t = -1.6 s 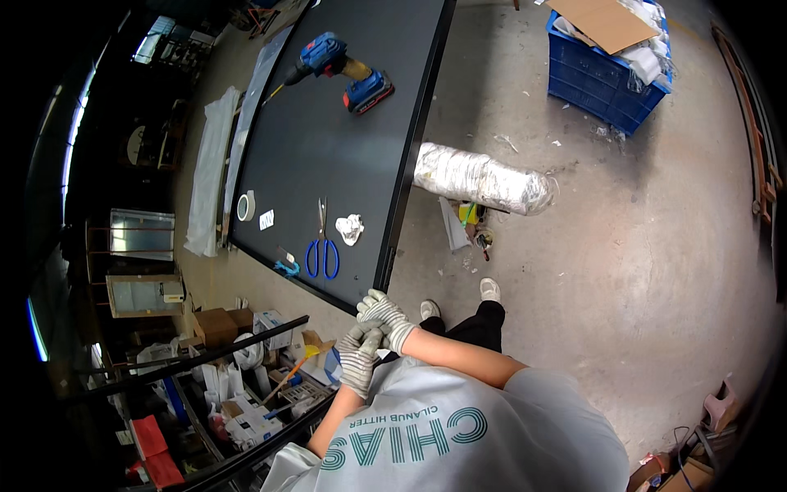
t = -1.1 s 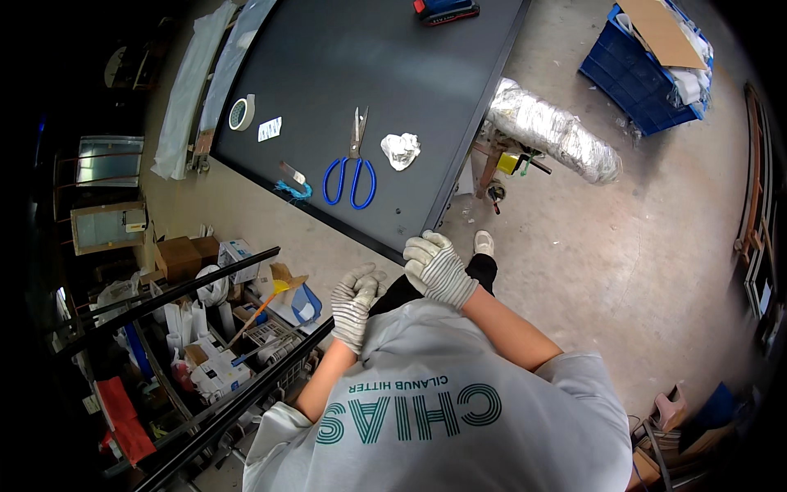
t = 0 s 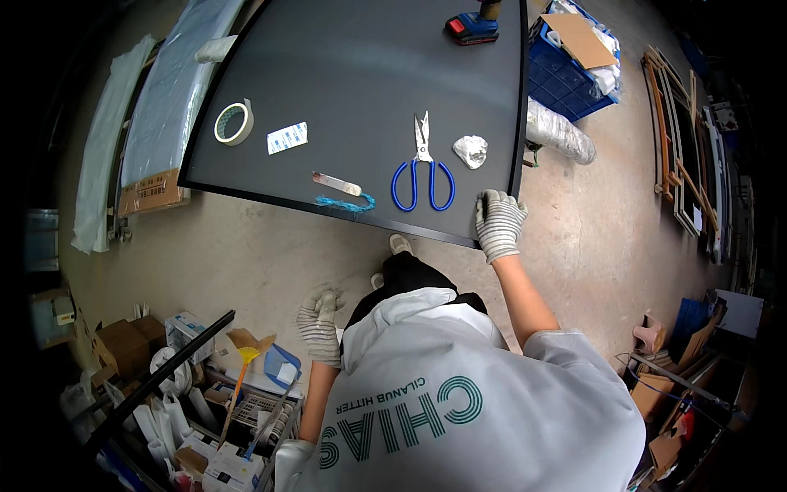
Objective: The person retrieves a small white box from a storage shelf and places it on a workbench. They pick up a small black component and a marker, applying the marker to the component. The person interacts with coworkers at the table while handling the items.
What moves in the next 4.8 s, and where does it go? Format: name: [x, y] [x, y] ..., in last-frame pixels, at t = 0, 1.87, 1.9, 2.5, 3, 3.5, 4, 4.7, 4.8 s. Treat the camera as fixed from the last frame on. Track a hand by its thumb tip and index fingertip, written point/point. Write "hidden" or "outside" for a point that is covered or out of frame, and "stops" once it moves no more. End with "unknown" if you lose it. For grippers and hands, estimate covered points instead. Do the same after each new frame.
small cross-head screw: hidden hidden hidden hidden [123, 129] [124, 92] [134, 88] [142, 109] [145, 113]
left hand: [329, 293]/[328, 284] [137, 275]/[141, 268] [137, 276]/[142, 269] [116, 207]/[119, 204] [124, 131]/[122, 126] [126, 97]/[130, 74] [133, 93]/[136, 82] [145, 92]/[149, 102] [149, 96]/[151, 107]
right hand: [480, 204]/[487, 197] [200, 183]/[214, 152] [198, 179]/[213, 147] [211, 173]/[235, 141] [213, 173]/[232, 152] [216, 169]/[232, 157] stops

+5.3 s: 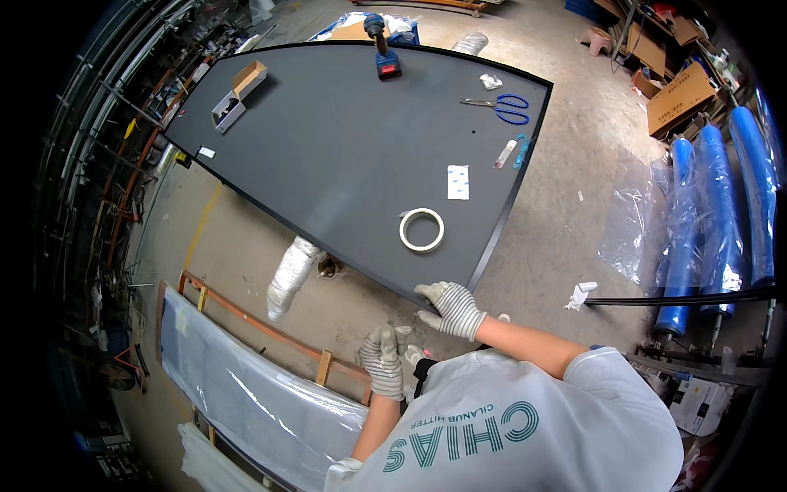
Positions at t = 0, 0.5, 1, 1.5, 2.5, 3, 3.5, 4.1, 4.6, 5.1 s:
white marker with black tip: hidden hidden hidden hidden [513, 46] [487, 61] [459, 90] [473, 47] [517, 69] [545, 79]
small cross-head screw: hidden hidden hidden hidden hidden hidden hidden hidden [498, 122] [513, 113]
translucent white marker cap: hidden hidden hidden hidden [507, 49] [505, 73] [474, 105] hidden hidden hidden
left hand: [389, 329]/[401, 346] [485, 246]/[487, 251] [533, 130]/[537, 142] [523, 135]/[526, 143] [529, 64]/[521, 71] [518, 65]/[521, 77] [482, 105]/[493, 122] [491, 170]/[490, 179] [501, 118]/[497, 123] [517, 109]/[516, 115]
right hand: [424, 315]/[422, 292] [519, 264]/[518, 251] [584, 205]/[585, 200] [490, 81]/[488, 86] [515, 40]/[513, 46] [479, 67]/[489, 79] [443, 101]/[459, 110] [459, 40]/[469, 49] [517, 78]/[501, 81] [532, 96]/[526, 94]

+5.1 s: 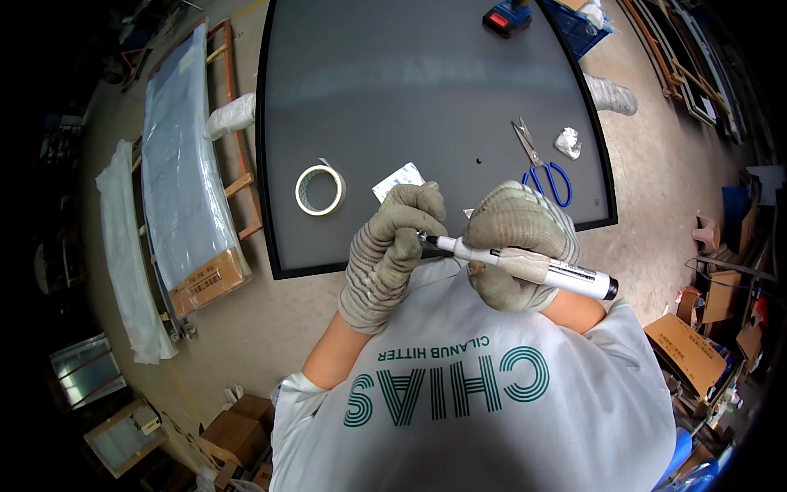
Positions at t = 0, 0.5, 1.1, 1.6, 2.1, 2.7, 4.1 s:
small cross-head screw: [422, 235] [423, 232] [428, 229] [429, 227] [432, 233] [431, 232] [438, 244]
left hand: [413, 246]/[440, 234] [413, 246]/[438, 232] [421, 238]/[441, 228] [419, 236]/[440, 226] [419, 239]/[440, 229] [419, 240]/[440, 236] [427, 243]/[442, 251]
right hand: [464, 255]/[466, 242] [458, 244]/[458, 237] [451, 246]/[454, 231] [462, 235]/[464, 231] [456, 244]/[466, 240] [459, 249]/[473, 244] [464, 261]/[468, 257]

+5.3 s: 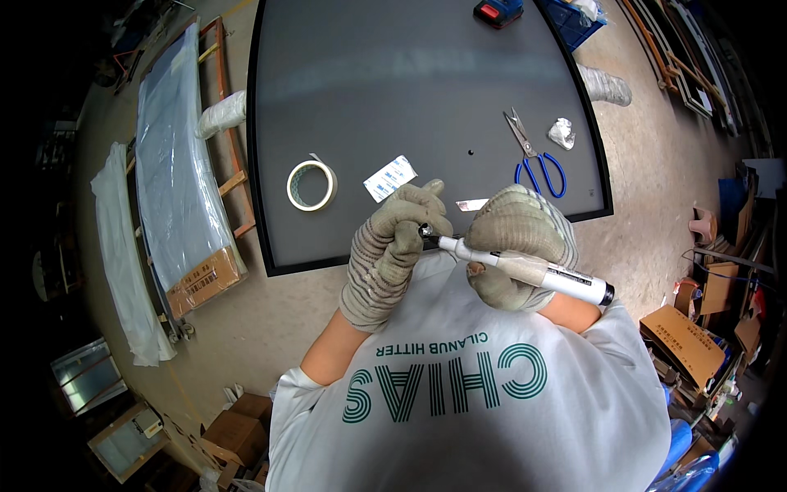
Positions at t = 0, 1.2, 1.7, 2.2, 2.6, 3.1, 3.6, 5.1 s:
white marker with black tip: [523, 267] [522, 267] [521, 260] [517, 248] [521, 251] [525, 252] [527, 253] [490, 228]
left hand: [419, 239]/[442, 230] [419, 237]/[440, 226] [417, 231]/[438, 221] [410, 223]/[435, 219] [412, 220]/[436, 219] [420, 226]/[438, 222] [414, 225]/[438, 226] [421, 219]/[446, 206]
right hand: [453, 260]/[463, 244] [470, 251]/[470, 248] [465, 247]/[470, 244] [461, 233]/[466, 229] [467, 236]/[468, 227] [468, 234]/[471, 228] [473, 242]/[473, 238] [451, 224]/[443, 192]

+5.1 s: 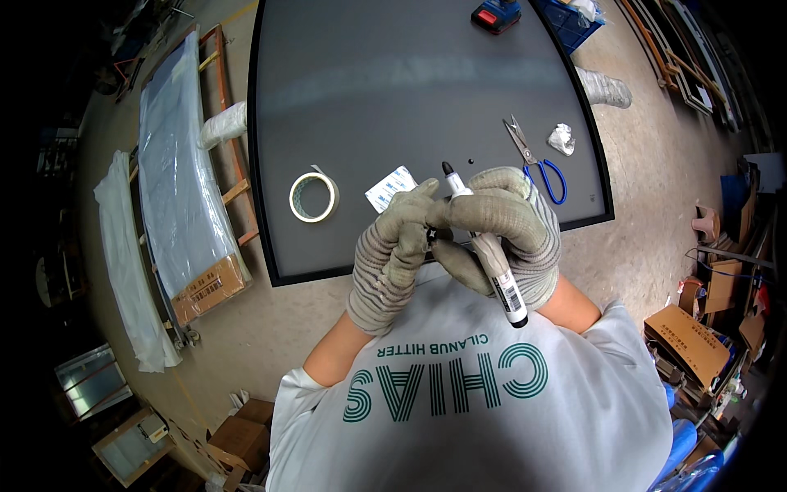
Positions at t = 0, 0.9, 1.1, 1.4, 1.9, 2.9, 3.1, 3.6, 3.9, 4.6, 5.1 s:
white marker with black tip: [486, 245] [516, 280] [518, 281] [515, 282] [519, 282] [527, 278] [532, 284] [532, 280] [535, 281] [528, 281] [530, 273]
left hand: [419, 237]/[444, 221] [418, 240]/[429, 224] [420, 249]/[433, 226] [418, 254]/[433, 229] [423, 257]/[438, 231] [437, 255]/[441, 236] [440, 256]/[442, 237] [436, 264]/[443, 239] [439, 258]/[444, 237] [436, 252]/[442, 235] [435, 252]/[439, 233]
right hand: [448, 241]/[439, 213] [469, 292]/[465, 241] [472, 285]/[470, 256] [469, 280]/[465, 254] [475, 279]/[468, 251] [490, 276]/[476, 252] [493, 282]/[479, 257] [487, 273]/[478, 252] [482, 272]/[477, 253] [478, 271]/[473, 252] [481, 268]/[475, 241]

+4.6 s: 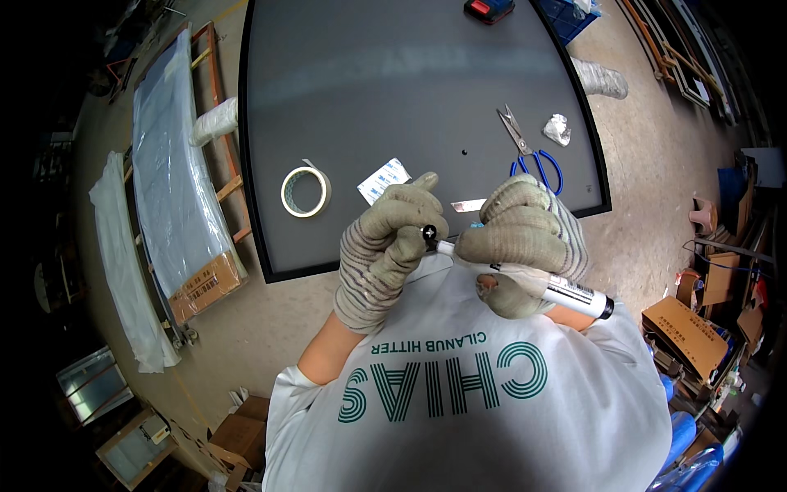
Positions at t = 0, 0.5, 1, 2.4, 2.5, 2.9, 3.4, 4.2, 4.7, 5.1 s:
white marker with black tip: [524, 276] [526, 266] [524, 264] [530, 266] [527, 266] [533, 263] [535, 257] [532, 242] [534, 245] [522, 264]
left hand: [426, 246]/[433, 228] [425, 246]/[431, 226] [441, 245]/[435, 220] [440, 240]/[436, 224] [439, 240]/[435, 224] [444, 242]/[439, 222] [444, 239]/[436, 219] [437, 232]/[432, 212] [430, 227]/[432, 213] [428, 233]/[434, 218]
right hand: [472, 265]/[466, 246] [474, 262]/[468, 234] [478, 244]/[466, 230] [476, 259]/[467, 230] [475, 258]/[468, 229] [483, 255]/[470, 232] [474, 251]/[465, 234] [466, 239]/[462, 226] [465, 235]/[465, 222] [462, 232]/[461, 226]

